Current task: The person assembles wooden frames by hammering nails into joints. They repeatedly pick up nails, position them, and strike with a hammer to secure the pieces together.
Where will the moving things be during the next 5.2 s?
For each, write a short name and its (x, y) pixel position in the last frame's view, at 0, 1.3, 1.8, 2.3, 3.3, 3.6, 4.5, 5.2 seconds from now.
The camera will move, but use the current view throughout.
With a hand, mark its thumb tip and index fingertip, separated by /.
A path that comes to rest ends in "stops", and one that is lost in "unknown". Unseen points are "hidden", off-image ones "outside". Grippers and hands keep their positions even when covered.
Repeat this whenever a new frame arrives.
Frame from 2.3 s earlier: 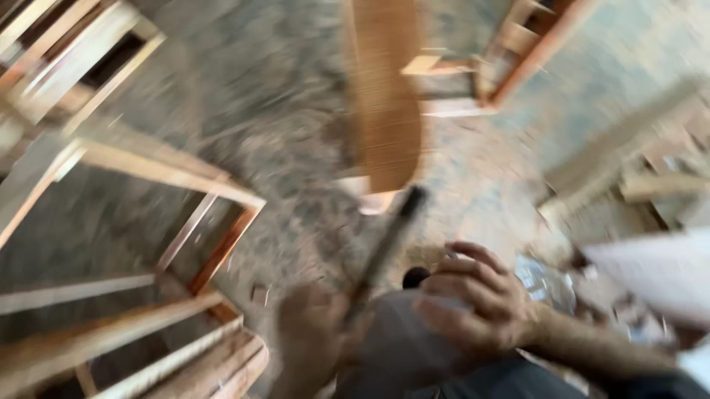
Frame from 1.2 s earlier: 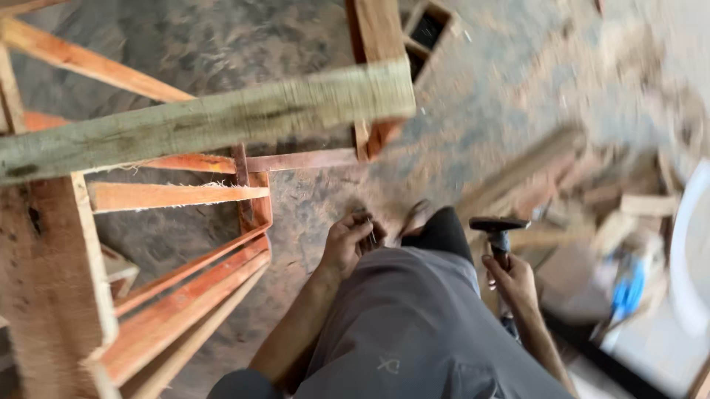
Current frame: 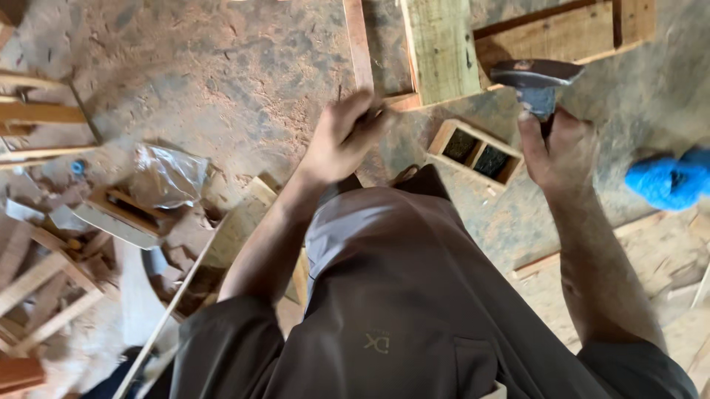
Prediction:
hammer with taped wooden handle: (540, 116) (564, 110) (611, 116) (540, 132) (555, 115) (551, 111) (592, 122) (571, 119)
small bunch of nails: (375, 109) (447, 79) (463, 92) (464, 96) hidden hidden hidden hidden
left hand: (386, 121)/(377, 128) (448, 80)/(442, 76) (464, 94)/(458, 85) (470, 98)/(463, 86) (448, 46)/(449, 64) (438, 47)/(440, 65) (446, 47)/(453, 38) (462, 40)/(468, 41)
right hand: (528, 113)/(537, 124) (548, 117)/(550, 125) (620, 144)/(580, 154) (560, 141)/(548, 160) (560, 119)/(548, 139) (557, 116)/(543, 135) (593, 165)/(560, 160) (588, 154)/(564, 178)

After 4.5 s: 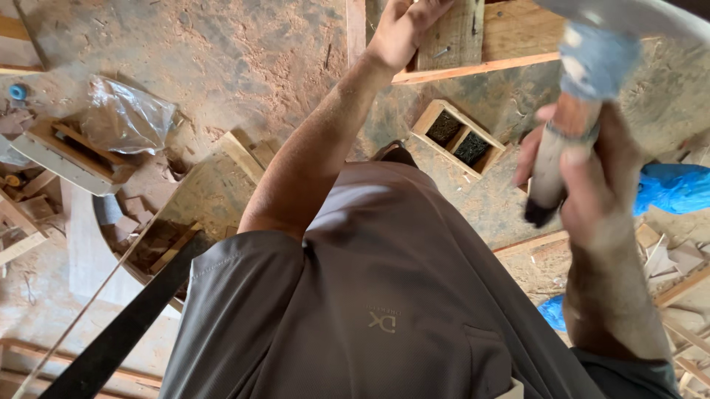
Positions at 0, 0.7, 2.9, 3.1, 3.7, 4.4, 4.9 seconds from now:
hammer with taped wooden handle: (577, 105) (555, 103) (480, 142) (517, 145) (508, 176) (575, 130) (519, 102)
left hand: (436, 2)/outside outside (371, 138)/(367, 120) (402, 70)/(395, 69) (439, 31)/(438, 28) (449, 34)/(447, 34) (455, 32)/(450, 36)
right hand: (569, 154)/(535, 146) (565, 144)/(536, 168) (496, 152)/(492, 157) (522, 166)/(511, 166) (517, 186)/(503, 209) (583, 161)/(534, 175) (538, 121)/(521, 147)

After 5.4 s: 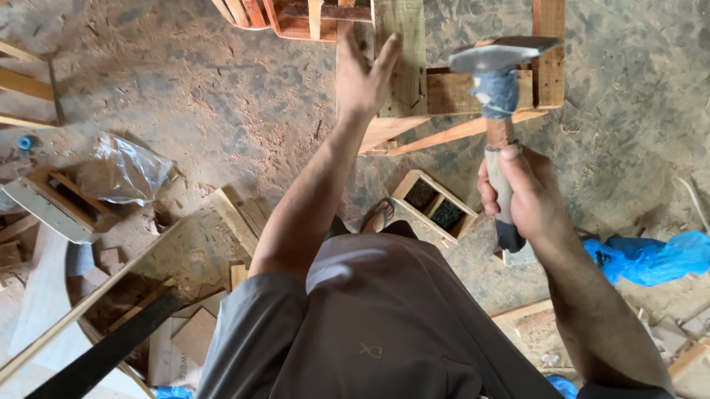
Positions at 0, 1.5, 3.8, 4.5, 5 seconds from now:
hammer with taped wooden handle: (501, 135) (495, 138) (422, 298) (456, 281) (505, 264)
left hand: (395, 39)/(353, 23) (403, 50)/(403, 67) (458, 220)/(460, 219) (458, 231)/(455, 225) (392, 182)/(395, 177)
right hand: (514, 150)/(488, 178) (490, 150)/(476, 179) (424, 299)/(416, 307) (455, 274)/(448, 285) (501, 256)/(489, 273)

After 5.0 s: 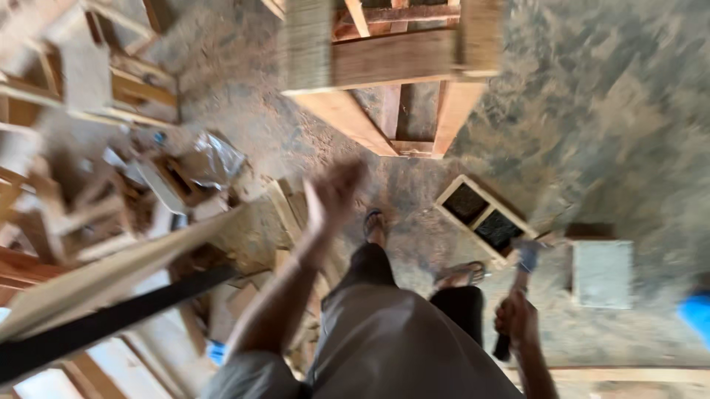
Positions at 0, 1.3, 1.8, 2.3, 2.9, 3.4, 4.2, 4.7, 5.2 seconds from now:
hammer with taped wooden handle: (519, 286) (355, 107) (390, 66) (387, 182) (345, 140) (373, 100) (488, 289) (517, 313) (491, 317)
left hand: (361, 172)/(367, 168) (346, 69)/(347, 69) (330, 60)/(334, 56) (338, 21)/(353, 30) (345, 19)/(368, 36) (339, 14)/(358, 27) outside (508, 250)/(502, 236) unknown
right hand: (515, 276)/(498, 294) (363, 110)/(364, 147) (401, 108)/(392, 145) (419, 112)/(398, 160) (363, 130)/(363, 169) (362, 132)/(368, 168) (487, 282)/(486, 287) (520, 314)/(500, 316) (492, 319)/(480, 326)

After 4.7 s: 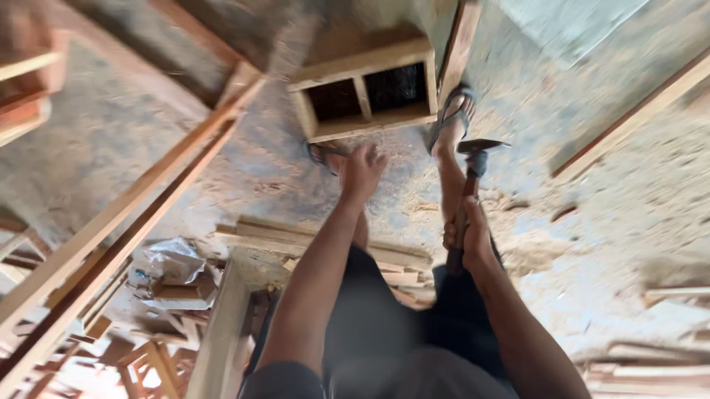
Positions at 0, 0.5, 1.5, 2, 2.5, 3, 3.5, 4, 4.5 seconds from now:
hammer with taped wooden handle: (468, 197) (456, 206) (447, 197) (484, 206) (437, 217) (200, 357) outside outside outside
steel nail: hidden hidden (385, 93) hidden hidden hidden outside outside outside
right hand: (471, 196)/(453, 218) (455, 213)/(448, 234) (444, 199)/(440, 219) (474, 195)/(469, 227) (417, 210)/(434, 242) (220, 386)/(267, 371) outside outside outside

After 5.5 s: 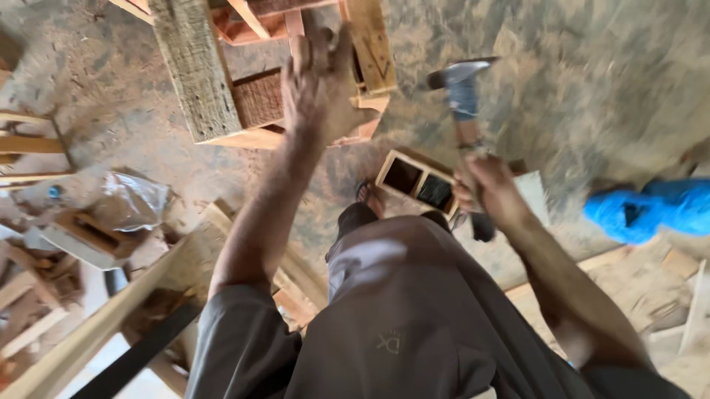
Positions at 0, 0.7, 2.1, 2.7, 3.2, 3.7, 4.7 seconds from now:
hammer with taped wooden handle: (468, 139) (402, 158) (363, 159) (357, 162) (361, 159) (400, 171) (444, 107)
tall slatted wooden frame: (272, 61) (233, 46) (219, 41) (216, 35) (216, 24) (215, 39) hidden
left hand: (373, 105)/(344, 28) (340, 114)/(325, 56) (346, 111)/(324, 59) (349, 112)/(325, 60) (340, 109)/(321, 63) (333, 110)/(318, 60) unknown
right hand: (472, 157)/(460, 171) (403, 166)/(398, 189) (369, 168)/(390, 166) (365, 167)/(388, 168) (364, 176)/(389, 173) (410, 183)/(434, 181) (448, 118)/(475, 88)

